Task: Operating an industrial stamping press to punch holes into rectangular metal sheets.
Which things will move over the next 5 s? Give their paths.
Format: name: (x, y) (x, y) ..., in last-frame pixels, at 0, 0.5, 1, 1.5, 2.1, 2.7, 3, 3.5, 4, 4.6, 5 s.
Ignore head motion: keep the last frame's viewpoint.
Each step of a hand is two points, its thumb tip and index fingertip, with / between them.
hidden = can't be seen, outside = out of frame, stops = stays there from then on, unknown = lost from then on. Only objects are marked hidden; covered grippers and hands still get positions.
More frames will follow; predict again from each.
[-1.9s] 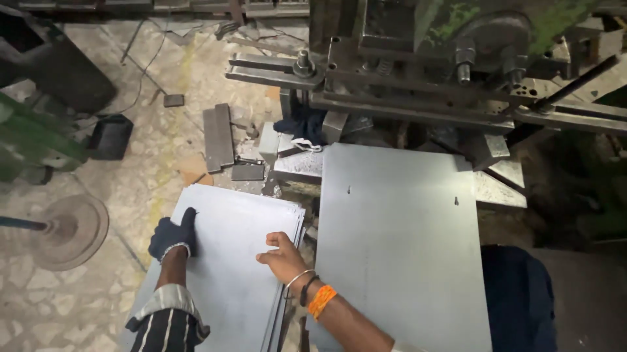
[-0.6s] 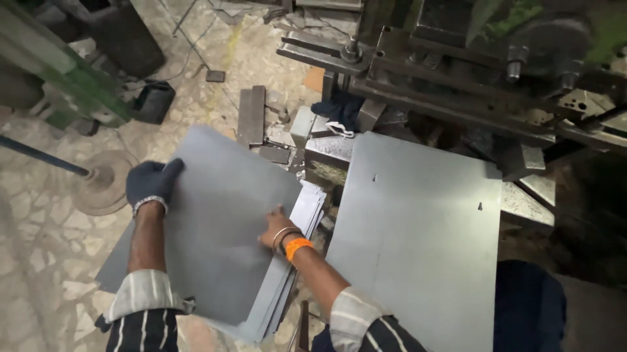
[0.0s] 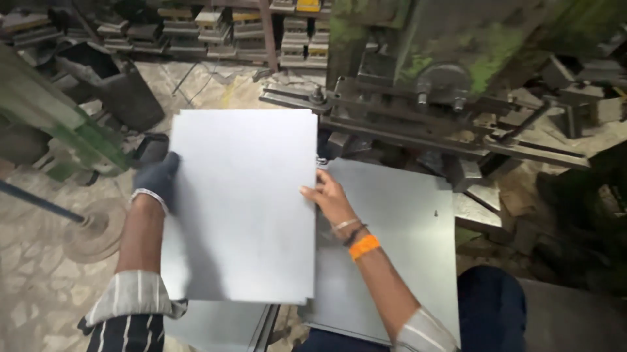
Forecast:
rectangular grey metal sheet: (242, 203) (382, 217) (398, 178) (399, 162) (401, 162) (399, 163) (402, 168) (386, 238) (388, 241) (385, 253) (385, 253)
rectangular grey metal sheet: (220, 318) (220, 318) (220, 318) (220, 318) (220, 318) (220, 318) (220, 318) (220, 318) (220, 318) (220, 318) (215, 257)
left hand: (172, 167)/(167, 153) (308, 211)/(308, 200) (353, 164)/(338, 157) (366, 146)/(352, 144) (362, 146)/(353, 142) (362, 145)/(347, 144) (375, 147)/(360, 139) (346, 229)/(327, 205) (354, 210)/(331, 188) (259, 219)/(252, 213) (212, 218)/(173, 222)
right hand: (305, 192)/(312, 171) (458, 206)/(463, 189) (470, 183)/(472, 169) (466, 159)/(472, 158) (469, 160)/(470, 162) (467, 158)/(467, 162) (473, 163)/(475, 157) (455, 241)/(462, 223) (445, 240)/(464, 229) (264, 241)/(269, 219) (264, 249)/(269, 231)

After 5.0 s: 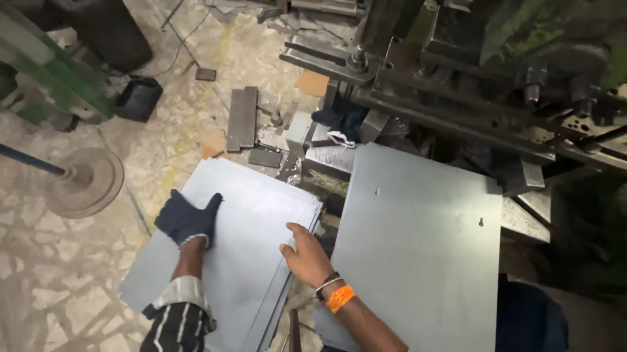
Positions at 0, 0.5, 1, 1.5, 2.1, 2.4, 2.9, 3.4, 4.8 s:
rectangular grey metal sheet: (223, 249) (228, 246) (289, 239) (458, 238) (461, 171) (460, 160) (465, 162) (465, 159) (457, 155)
left hand: (219, 193)/(173, 192) (190, 172)/(169, 182) (217, 147)/(209, 165) (350, 198)/(355, 191) (425, 150)/(395, 134) (434, 134)/(407, 128) (442, 135)/(412, 125) (437, 133)/(406, 123) (451, 133)/(407, 122)
right hand: (282, 246)/(288, 222) (281, 252)/(295, 220) (390, 273)/(415, 222) (574, 262)/(594, 236) (547, 180)/(551, 169) (547, 160)/(547, 157) (553, 162)/(553, 160) (556, 161)/(556, 159) (544, 158)/(541, 158)

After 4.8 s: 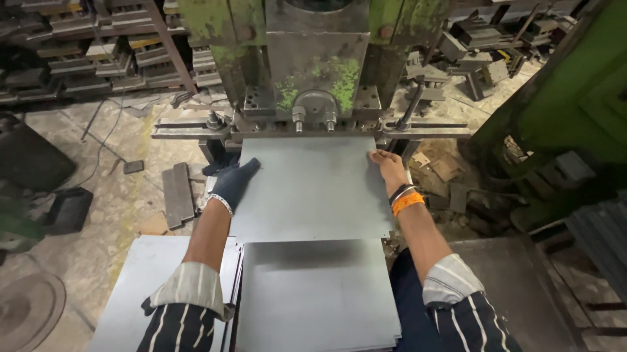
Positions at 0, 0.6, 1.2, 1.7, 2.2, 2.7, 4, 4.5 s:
rectangular grey metal sheet: (311, 172) (312, 250) (316, 254) stops
rectangular grey metal sheet: (152, 291) (152, 291) (152, 291) (152, 291) (152, 318) (139, 318) (310, 198) (312, 172)
left hand: (269, 161)/(250, 163) (259, 245)/(241, 220) (267, 229)/(245, 215) (238, 225)/(235, 215) (129, 281)/(86, 297) (88, 280)/(72, 304) (261, 199)/(243, 193) (262, 169)/(253, 168)
right hand: (373, 152)/(374, 153) (376, 232)/(376, 215) (368, 227)/(382, 214) (256, 247)/(248, 227) (188, 297)/(185, 294) (186, 305)/(186, 298) (357, 192)/(372, 185) (366, 167)/(370, 165)

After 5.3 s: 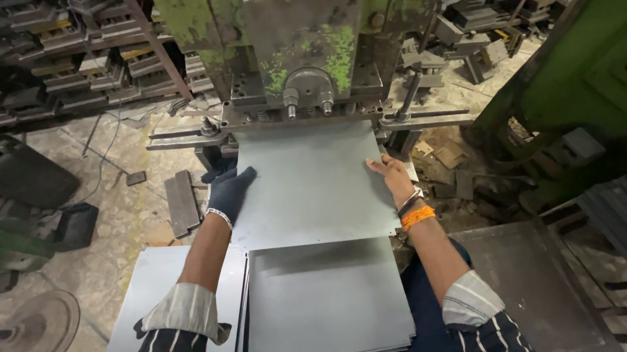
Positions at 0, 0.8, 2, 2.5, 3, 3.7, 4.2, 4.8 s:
rectangular grey metal sheet: (313, 174) (311, 171) (313, 263) (319, 272) stops
rectangular grey metal sheet: (165, 298) (165, 298) (165, 298) (165, 298) (157, 334) (120, 323) (259, 279) (299, 218)
left hand: (263, 171)/(250, 170) (261, 166)/(250, 164) (265, 237)/(242, 226) (236, 241)/(240, 238) (139, 299)/(97, 315) (54, 282)/(53, 298) (200, 281)/(207, 272) (263, 209)/(245, 206)
right hand: (368, 164)/(378, 168) (364, 159)/(367, 152) (367, 249)/(387, 229) (287, 269)/(289, 242) (196, 308)/(197, 286) (196, 315)/(215, 286) (354, 233)/(350, 220) (376, 197)/(374, 181)

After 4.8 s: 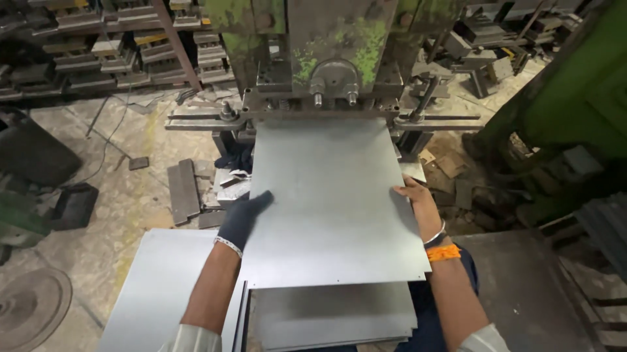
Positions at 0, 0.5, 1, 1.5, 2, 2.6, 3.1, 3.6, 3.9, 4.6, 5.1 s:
rectangular grey metal sheet: (330, 196) (327, 166) (330, 167) (329, 166) (326, 167) (322, 164) (322, 161) (324, 194) (322, 268) (326, 248) (329, 249)
left hand: (281, 194)/(260, 192) (274, 159)/(268, 158) (279, 161)/(270, 160) (277, 162)/(268, 159) (275, 158)/(266, 159) (274, 155)/(266, 154) (276, 149)/(266, 148) (277, 189)/(261, 185) (263, 271)/(254, 256) (280, 217)/(258, 202) (250, 235)/(249, 238)
right hand: (391, 190)/(389, 175) (383, 152)/(383, 146) (379, 152)/(379, 148) (378, 150)/(379, 146) (379, 149)/(380, 146) (373, 148)/(376, 149) (376, 146)/(378, 146) (390, 187)/(388, 179) (386, 257)/(384, 238) (379, 231)/(390, 219) (307, 257)/(302, 240)

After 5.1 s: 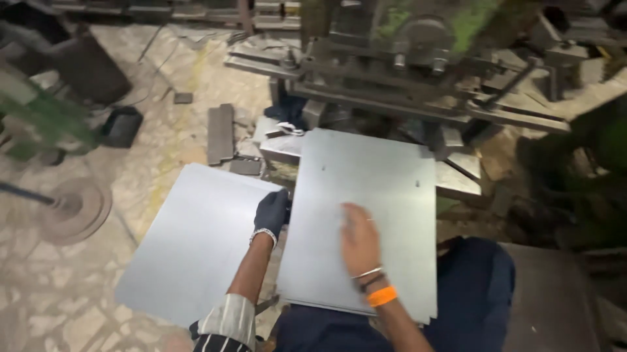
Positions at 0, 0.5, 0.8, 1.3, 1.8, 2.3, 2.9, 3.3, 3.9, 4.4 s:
rectangular grey metal sheet: (201, 244) (201, 244) (188, 243) (194, 248) (179, 221) (321, 205) (377, 150) (378, 135) (377, 132) (379, 129)
left hand: (287, 190)/(285, 192) (212, 209)/(191, 192) (183, 202)/(144, 200) (157, 211)/(134, 225) (106, 172)/(97, 200) (233, 194)/(241, 178) (323, 131)/(303, 125) (328, 113)/(318, 113) (331, 111)/(317, 109) (328, 108)/(320, 108)
right hand: (346, 227)/(344, 208) (239, 237)/(246, 222) (229, 247)/(237, 230) (223, 270)/(234, 263) (249, 209)/(260, 194) (388, 212)/(401, 185) (432, 158)/(439, 148) (435, 135)/(441, 126) (436, 133)/(440, 127) (438, 130)/(443, 125)

